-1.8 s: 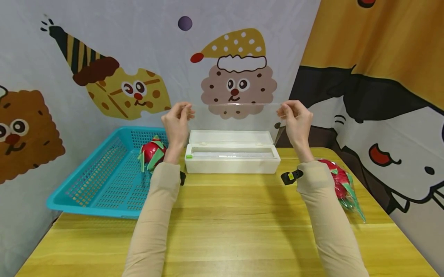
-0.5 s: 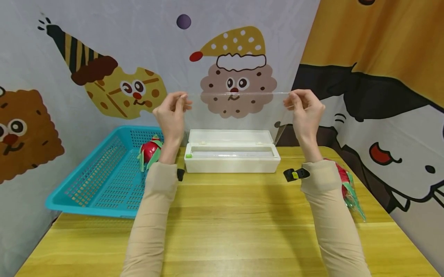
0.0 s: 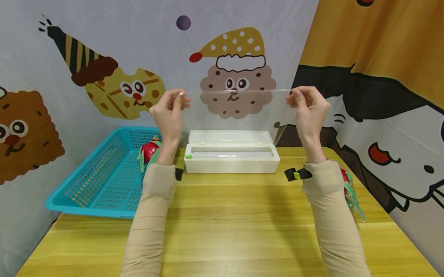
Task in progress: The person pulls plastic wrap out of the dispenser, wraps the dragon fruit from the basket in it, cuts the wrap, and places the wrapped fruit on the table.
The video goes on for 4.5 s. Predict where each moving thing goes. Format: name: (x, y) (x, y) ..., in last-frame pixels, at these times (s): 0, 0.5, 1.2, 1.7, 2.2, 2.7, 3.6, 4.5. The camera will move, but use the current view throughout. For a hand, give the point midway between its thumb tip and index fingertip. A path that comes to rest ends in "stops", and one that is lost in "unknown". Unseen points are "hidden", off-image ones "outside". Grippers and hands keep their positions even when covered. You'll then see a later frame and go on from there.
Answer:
clear plastic wrap sheet: (234, 116) (235, 114) (236, 112) (240, 139) (241, 179) (238, 208) stops
left hand: (185, 90) (183, 88) (182, 85) (181, 123) (181, 202) (185, 270) (194, 272) (194, 265)
right hand: (295, 89) (298, 85) (304, 84) (316, 132) (319, 202) (303, 258) (290, 261) (282, 244)

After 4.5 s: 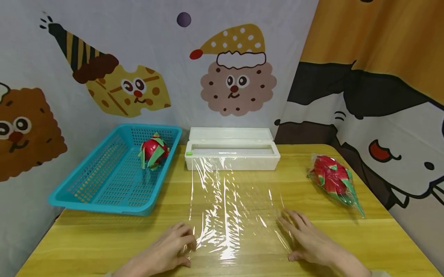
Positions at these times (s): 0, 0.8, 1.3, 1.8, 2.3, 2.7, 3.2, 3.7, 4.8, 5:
red dragon fruit with green leaves: (154, 151) (154, 151) (154, 151) (156, 149) (155, 150) (154, 149) (152, 132) (178, 131) (246, 191) (248, 198)
left hand: (195, 260) (184, 246) (163, 140) (156, 148) (154, 144) (156, 144) (153, 128) (181, 133) (247, 198) (249, 202)

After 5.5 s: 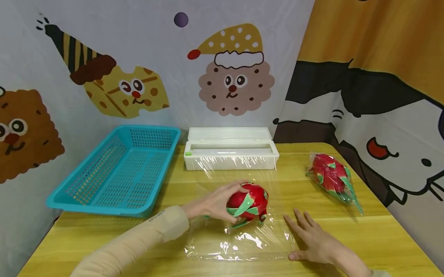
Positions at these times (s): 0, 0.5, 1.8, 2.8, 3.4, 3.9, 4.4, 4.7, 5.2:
clear plastic wrap sheet: (237, 209) (237, 209) (238, 206) (238, 196) (238, 192) stops
left hand: (246, 207) (247, 206) (203, 263) (211, 228) (228, 195) (234, 188) (236, 193) (237, 196) (236, 202)
right hand: (287, 238) (288, 238) (289, 250) (283, 212) (273, 202) (270, 198) (268, 200) stops

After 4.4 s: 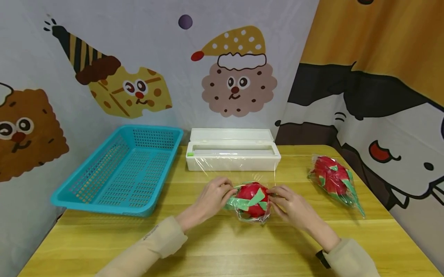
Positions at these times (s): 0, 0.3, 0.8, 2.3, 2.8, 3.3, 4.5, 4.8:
clear plastic wrap sheet: (240, 192) (240, 192) (240, 192) (239, 183) (236, 177) (231, 177) (232, 173) (232, 173)
red dragon fruit with green leaves: (250, 201) (251, 200) (251, 200) (245, 189) (242, 178) (232, 177) (234, 171) (234, 171)
left hand: (237, 193) (238, 197) (238, 203) (227, 183) (223, 177) (214, 179) (231, 165) (230, 164)
right hand: (269, 202) (270, 204) (270, 204) (257, 194) (248, 180) (238, 178) (237, 170) (238, 169)

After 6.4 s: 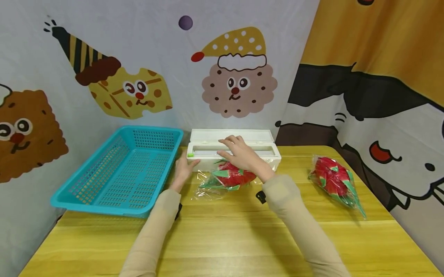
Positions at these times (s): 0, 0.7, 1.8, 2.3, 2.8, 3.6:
right hand: (218, 148) (189, 159) (193, 161) (199, 158) (211, 158) unknown

